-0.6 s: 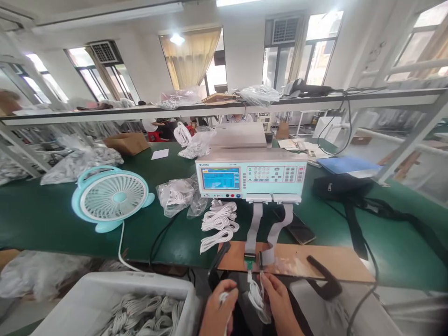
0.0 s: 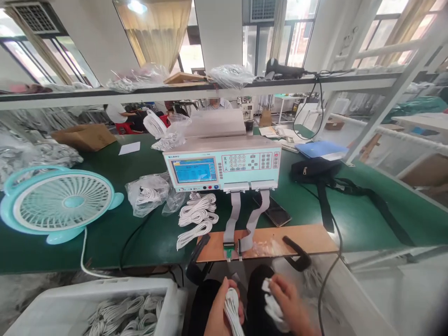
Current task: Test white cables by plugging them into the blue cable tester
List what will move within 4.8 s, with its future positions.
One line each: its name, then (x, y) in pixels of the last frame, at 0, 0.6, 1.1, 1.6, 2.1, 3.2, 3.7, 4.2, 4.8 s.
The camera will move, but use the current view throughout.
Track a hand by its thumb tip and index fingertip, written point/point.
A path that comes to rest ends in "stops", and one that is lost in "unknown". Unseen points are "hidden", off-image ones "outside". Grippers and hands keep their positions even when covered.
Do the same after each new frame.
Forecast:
coiled white cable: (233, 313) (237, 299) (240, 291) (241, 288) (241, 288) (237, 289) (236, 286) (238, 290) (239, 299)
left hand: (229, 281)/(234, 289) (244, 296)/(240, 289) (233, 276)/(236, 278) (235, 272)/(237, 276) (232, 266)/(235, 279) (222, 268)/(226, 278) outside unknown
right hand: (271, 280)/(274, 292) (246, 293)/(244, 297) (242, 269)/(241, 276) (241, 268)/(241, 276) (238, 264)/(239, 272) (236, 267)/(238, 268) (235, 267)/(239, 264) (237, 266)/(237, 266) (243, 274)/(247, 284)

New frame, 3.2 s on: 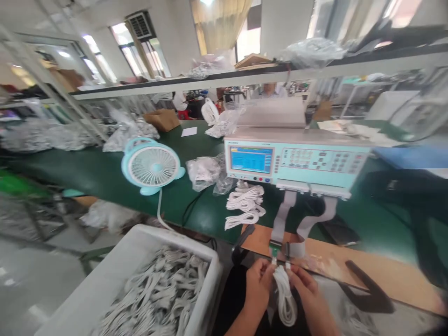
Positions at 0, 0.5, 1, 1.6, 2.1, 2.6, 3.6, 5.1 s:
coiled white cable: (284, 295) (282, 291) (283, 295) (285, 306) hidden hidden hidden hidden
coiled white cable: hidden hidden hidden hidden (294, 312) (289, 303) (288, 291) (286, 294)
left hand: (270, 266)/(271, 278) (190, 301)/(193, 293) unknown
right hand: (287, 273)/(285, 273) (284, 272)/(284, 269) (285, 271)/(282, 270) (293, 283)/(294, 294) (302, 324)/(300, 318) (297, 291)/(291, 285) (289, 266)/(284, 274) (285, 269)/(284, 269)

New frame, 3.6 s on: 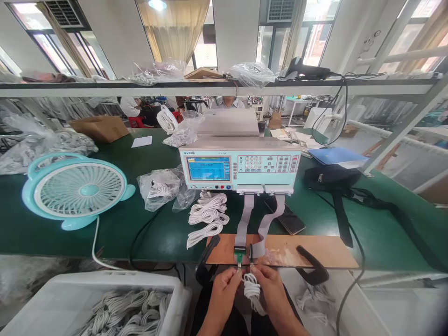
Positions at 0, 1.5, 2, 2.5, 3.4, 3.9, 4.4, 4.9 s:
coiled white cable: hidden hidden hidden hidden (250, 334) (254, 320) (255, 297) (255, 293)
left hand: (241, 270)/(241, 286) outside unknown
right hand: (252, 266)/(249, 275) (247, 271)/(249, 270) (251, 270)/(248, 275) (251, 273)/(252, 280) (254, 322)/(257, 331) (254, 300)/(259, 311) (254, 272)/(250, 280) (253, 267)/(250, 276)

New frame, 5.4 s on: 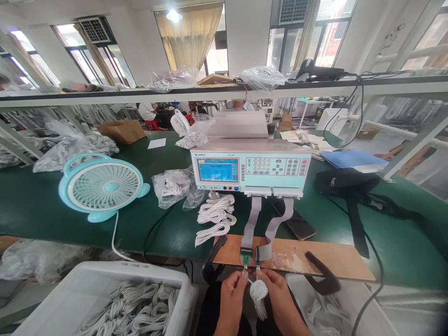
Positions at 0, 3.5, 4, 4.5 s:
coiled white cable: hidden (262, 331) (260, 317) (261, 299)
left hand: (245, 272)/(248, 284) (261, 316)/(261, 323) (255, 290)/(252, 300) (249, 278)/(252, 288)
right hand: (257, 271)/(255, 277) (263, 308)/(262, 286) (262, 291)/(267, 301) (260, 276)/(258, 285)

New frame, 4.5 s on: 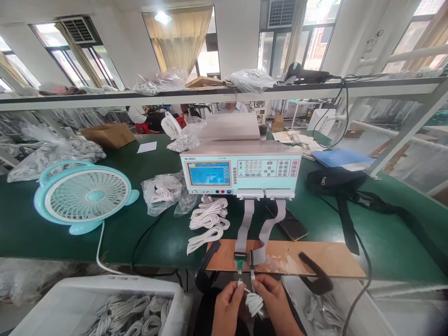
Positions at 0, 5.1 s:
coiled white cable: (205, 238) outside
right hand: (253, 281)/(252, 290) outside

